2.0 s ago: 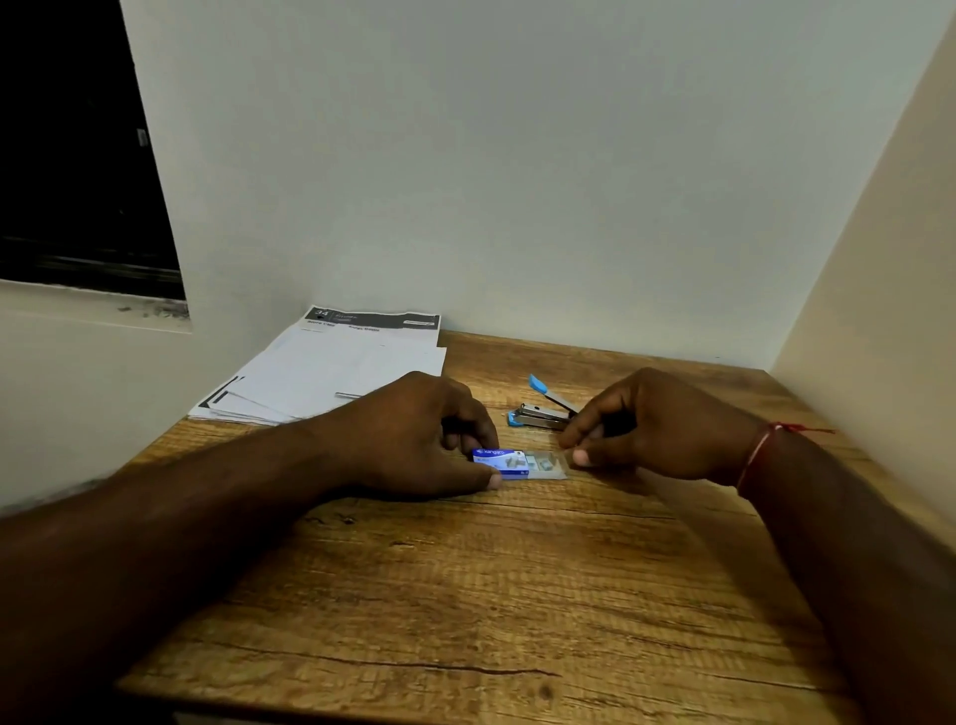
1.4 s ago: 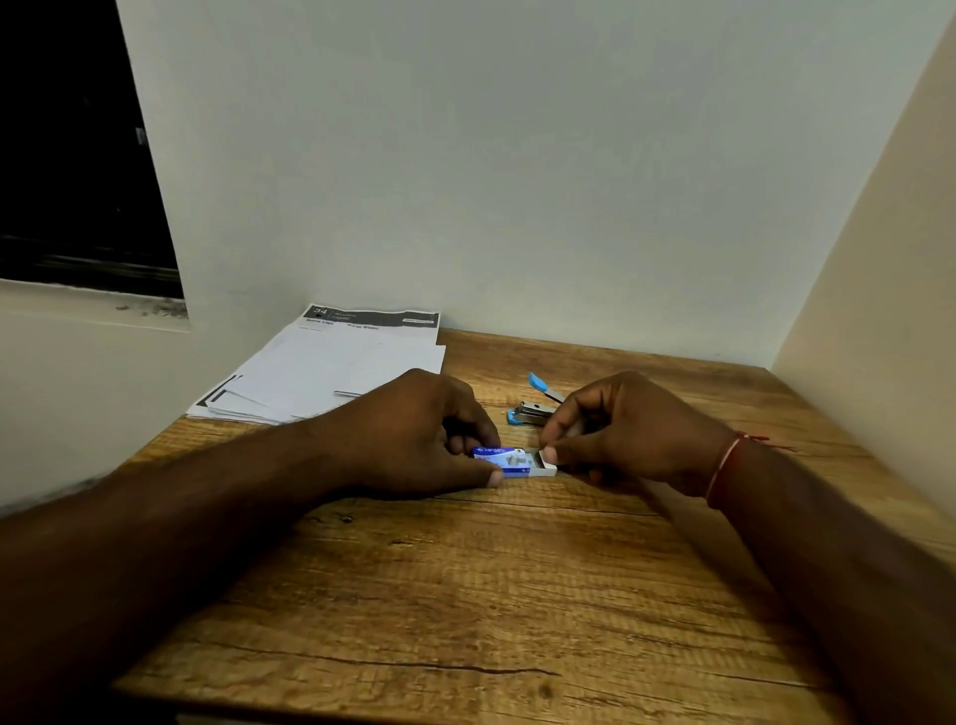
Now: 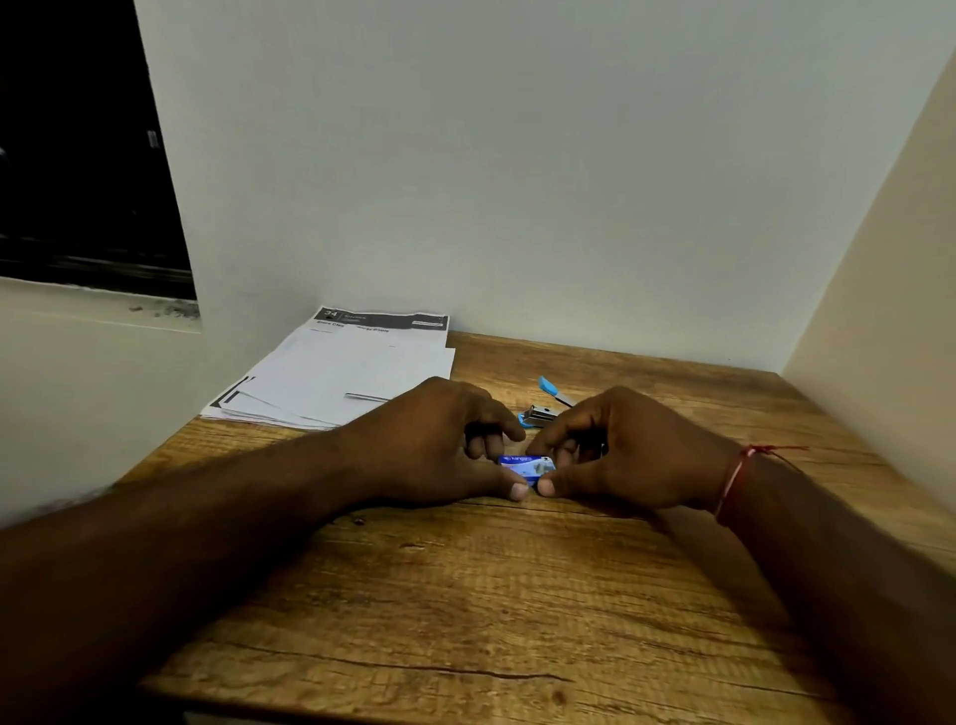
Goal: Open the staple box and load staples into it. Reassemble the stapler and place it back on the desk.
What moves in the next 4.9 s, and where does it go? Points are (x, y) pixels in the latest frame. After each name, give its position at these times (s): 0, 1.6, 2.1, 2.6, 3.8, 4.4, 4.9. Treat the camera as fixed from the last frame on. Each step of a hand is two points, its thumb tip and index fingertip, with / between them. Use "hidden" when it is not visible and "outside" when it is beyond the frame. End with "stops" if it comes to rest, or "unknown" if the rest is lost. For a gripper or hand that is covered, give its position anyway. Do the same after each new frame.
small blue staple box: (527, 468) (769, 420) stops
folded white paper: (408, 369) (408, 369) (408, 369) (417, 369) (515, 347) (522, 359) (527, 383)
left hand: (524, 489)/(523, 433) (466, 387)/(445, 345) unknown
right hand: (540, 484)/(534, 459) (551, 434)/(565, 380) (515, 444)/(580, 354) (508, 445)/(572, 345) (563, 385)/(562, 349) (560, 382)/(568, 346) (565, 378)/(572, 368)

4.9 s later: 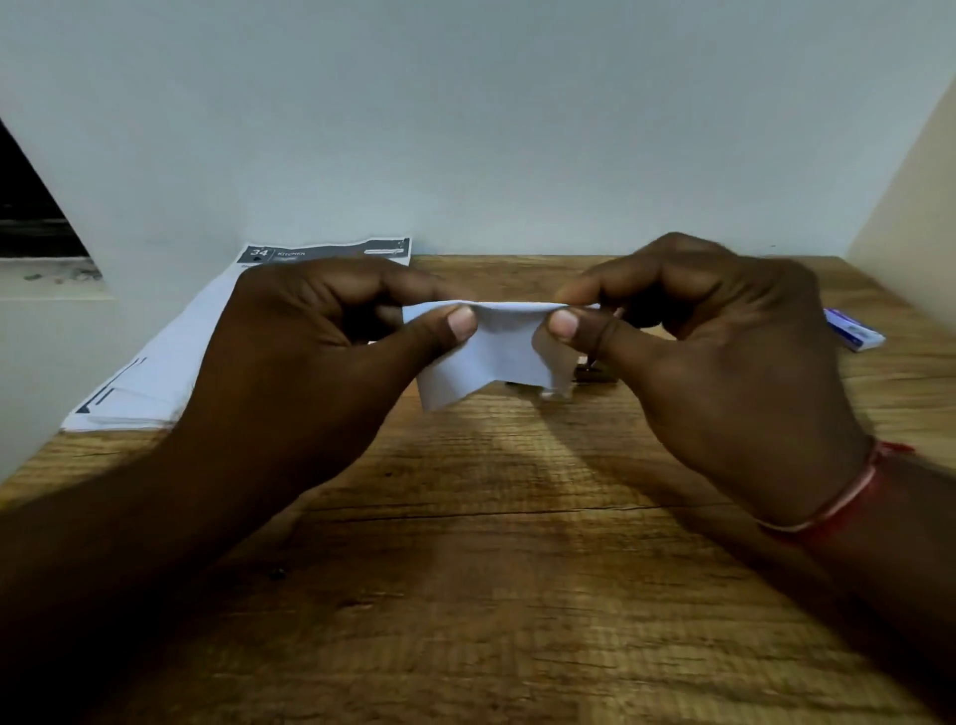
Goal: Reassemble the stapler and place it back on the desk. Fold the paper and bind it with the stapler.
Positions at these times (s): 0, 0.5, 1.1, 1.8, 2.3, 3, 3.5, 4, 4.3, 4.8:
blue and metal stapler: (592, 372) hidden hidden (549, 344) (559, 356) (552, 353) (526, 358) (532, 358) (536, 354) (541, 349)
folded white paper: (500, 341) (524, 409) (519, 430) (440, 332) (413, 320) (428, 339) (437, 347) (442, 356) stops
left hand: (457, 310)/(450, 304) (485, 354)/(492, 362) (505, 444)/(536, 380) (420, 269)/(465, 263) (418, 269)/(407, 198) (457, 307)/(435, 263) (475, 331)/(441, 275) (477, 347)/(457, 294) (477, 346)/(453, 290) (482, 350)/(460, 286)
right hand: (562, 320)/(572, 304) (554, 329)/(553, 308) (580, 299)/(564, 304) (557, 358)/(565, 352) (583, 270)/(496, 352) (537, 331)/(515, 384) (524, 365)/(492, 358) (527, 372)/(502, 341) (526, 364)/(508, 340) (544, 355)/(523, 351)

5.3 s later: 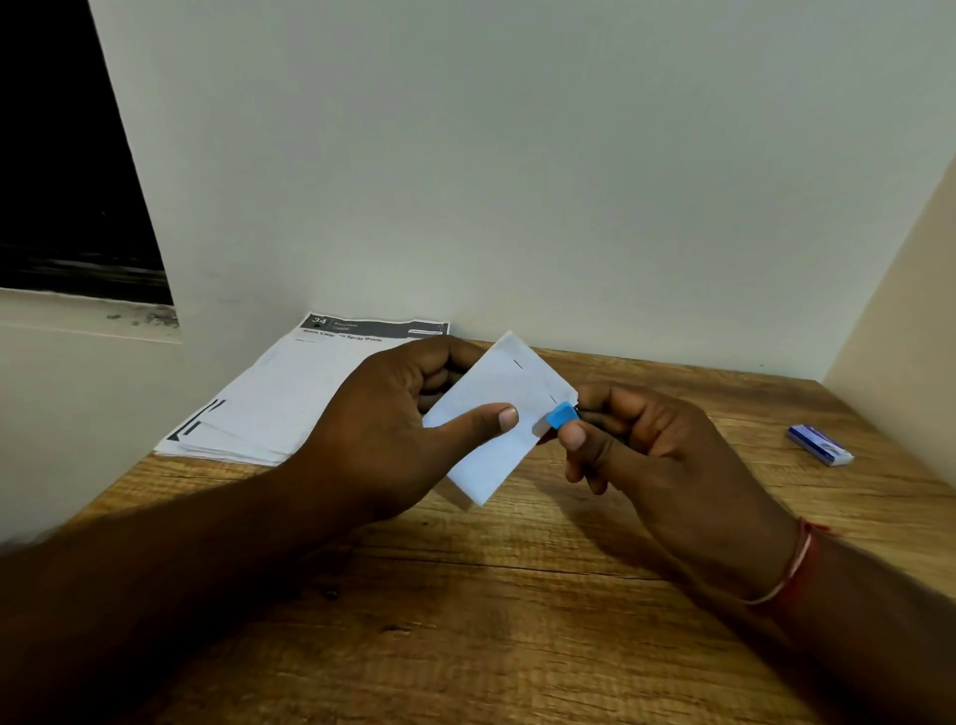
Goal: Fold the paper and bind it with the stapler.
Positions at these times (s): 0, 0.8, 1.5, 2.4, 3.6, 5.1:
blue and metal stapler: (569, 420) (571, 475) (615, 493) (615, 493) (615, 493) (561, 442)
folded white paper: (499, 416) (471, 393) (513, 434) (537, 448) (514, 409) (502, 426)
left hand: (513, 410)/(500, 370) (448, 356)/(458, 345) (488, 394)/(507, 369) (533, 407)/(535, 401) (508, 422)/(500, 380) (513, 436)/(521, 391)
right hand: (577, 426)/(551, 420) (539, 495)/(540, 464) (550, 436)/(545, 421) (553, 416)/(538, 414) (597, 391)/(589, 400) (561, 448)/(551, 427)

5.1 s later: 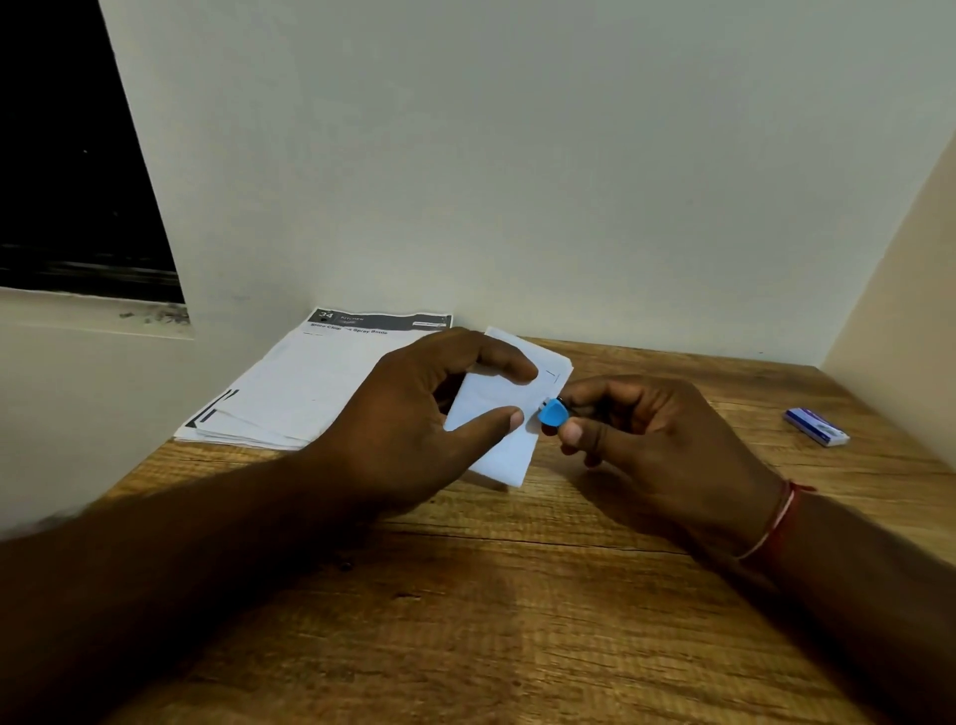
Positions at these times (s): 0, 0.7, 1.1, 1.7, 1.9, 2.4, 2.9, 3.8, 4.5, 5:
blue and metal stapler: (560, 416) (553, 427) (590, 434) (597, 437) (600, 438) (607, 442) (607, 442) (607, 442) (587, 422) (571, 443)
folded white paper: (505, 407) (499, 431) (476, 404) (499, 422) (506, 422) (521, 409) (529, 411) (529, 383) (485, 379) (495, 387)
left hand: (515, 416)/(523, 373) (521, 413)/(527, 369) (484, 383)/(469, 366) (521, 400)/(499, 384) (539, 400)/(504, 388) (550, 411)/(511, 410) (519, 400)/(520, 402) (527, 405)/(523, 357) (487, 373)/(490, 338) (510, 409)/(496, 340)
right hand: (562, 427)/(552, 407) (551, 440)/(551, 426) (571, 449)/(571, 425) (543, 449)/(532, 431) (544, 438)/(532, 433) (550, 417)/(540, 417) (557, 410)/(551, 426) (585, 385)/(568, 391) (584, 388)/(556, 414) (558, 422)/(535, 437)

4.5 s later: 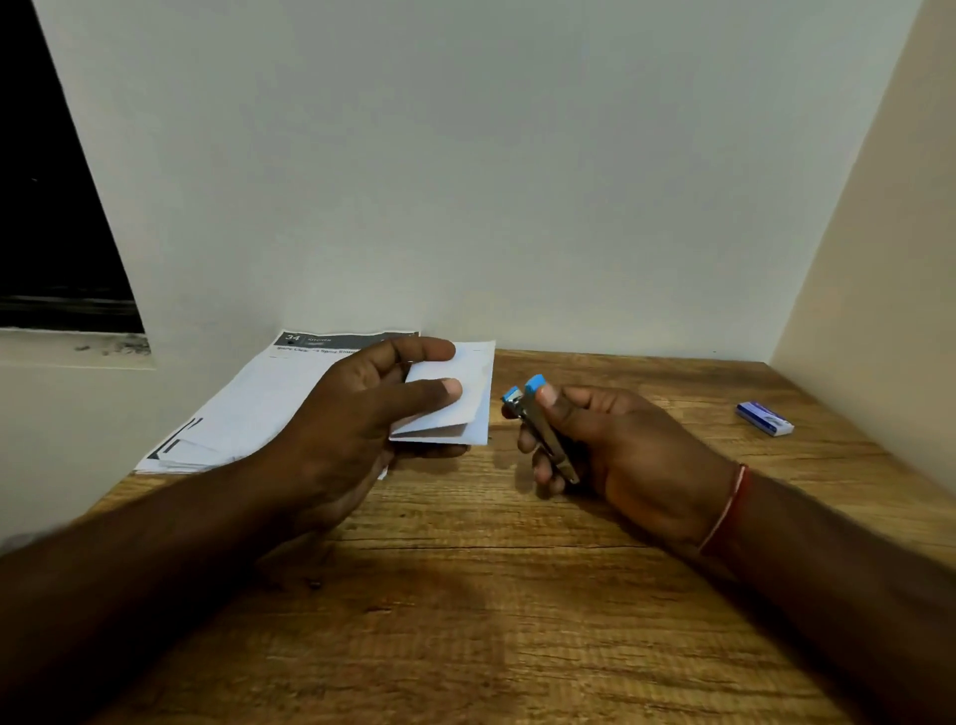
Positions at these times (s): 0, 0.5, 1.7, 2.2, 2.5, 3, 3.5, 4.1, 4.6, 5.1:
blue and metal stapler: (542, 428) (528, 449) (497, 447) (498, 449) (507, 430) (558, 432) (546, 470) stops
folded white paper: (447, 393) (456, 400) (476, 401) (480, 403) (489, 389) (468, 370) (473, 390) (486, 395) (487, 392) (478, 381)
left hand: (447, 387)/(450, 353) (471, 420)/(456, 355) (469, 407)/(489, 359) (477, 408)/(495, 358) (472, 399)/(495, 361) (444, 389)/(454, 362) (449, 391)/(459, 374) (507, 427)/(479, 382) (496, 424)/(475, 427) (473, 413)/(474, 385)
right hand: (541, 396)/(517, 423) (517, 430)/(498, 445) (499, 458)/(495, 455) (501, 463)/(498, 456) (507, 440)/(506, 433) (531, 445)/(536, 429) (497, 443)/(498, 420) (520, 424)/(519, 431) (507, 426)/(505, 434) (524, 408)/(517, 412)

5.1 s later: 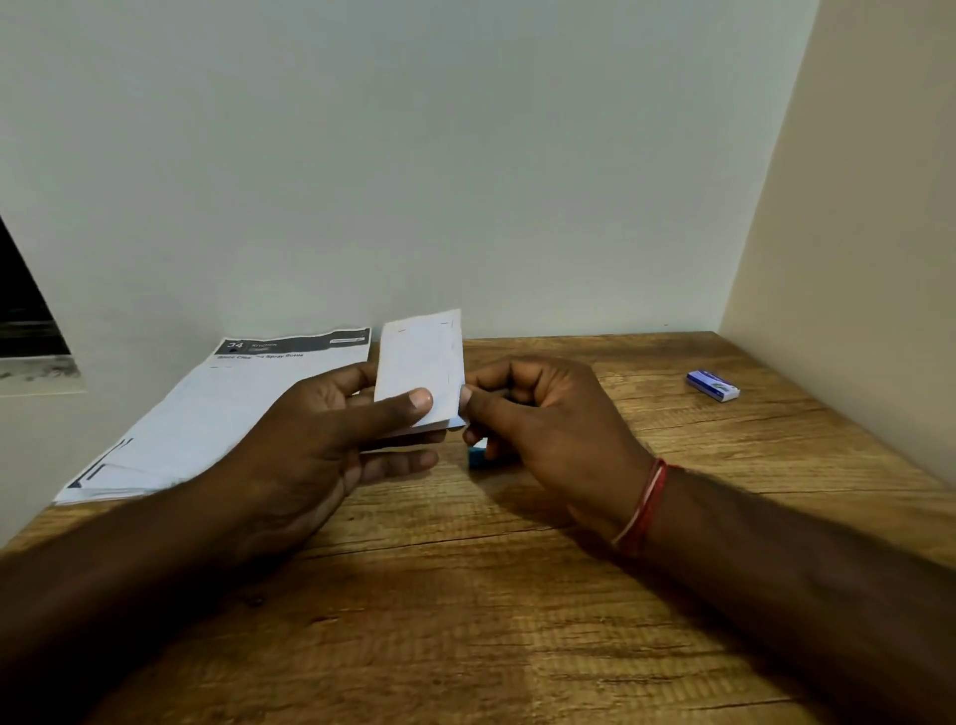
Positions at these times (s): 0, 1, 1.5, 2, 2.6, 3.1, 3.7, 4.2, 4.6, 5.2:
blue and metal stapler: (487, 453) (487, 453) (487, 453) (471, 402) (454, 424) (446, 423) (447, 420) (514, 422) (493, 435) (493, 435)
folded white paper: (420, 372) (431, 372) (418, 365) (398, 350) (408, 348) (422, 354) (419, 352) (394, 345) (421, 365) (451, 376)
left hand: (416, 406)/(420, 378) (437, 425)/(434, 389) (420, 417)/(420, 395) (403, 396)/(391, 372) (404, 402)/(396, 372) (418, 416)/(411, 386) (414, 406)/(409, 379) (393, 383)/(399, 372) (412, 391)/(399, 354) (456, 447)/(437, 402)
right hand: (469, 396)/(463, 400) (455, 411)/(469, 433) (472, 380)/(488, 433) (485, 410)/(484, 420) (467, 428)/(457, 423) (467, 438)/(457, 428) (464, 434)/(465, 438) (507, 437)/(514, 424) (472, 388)/(467, 387) (473, 384)/(465, 390)

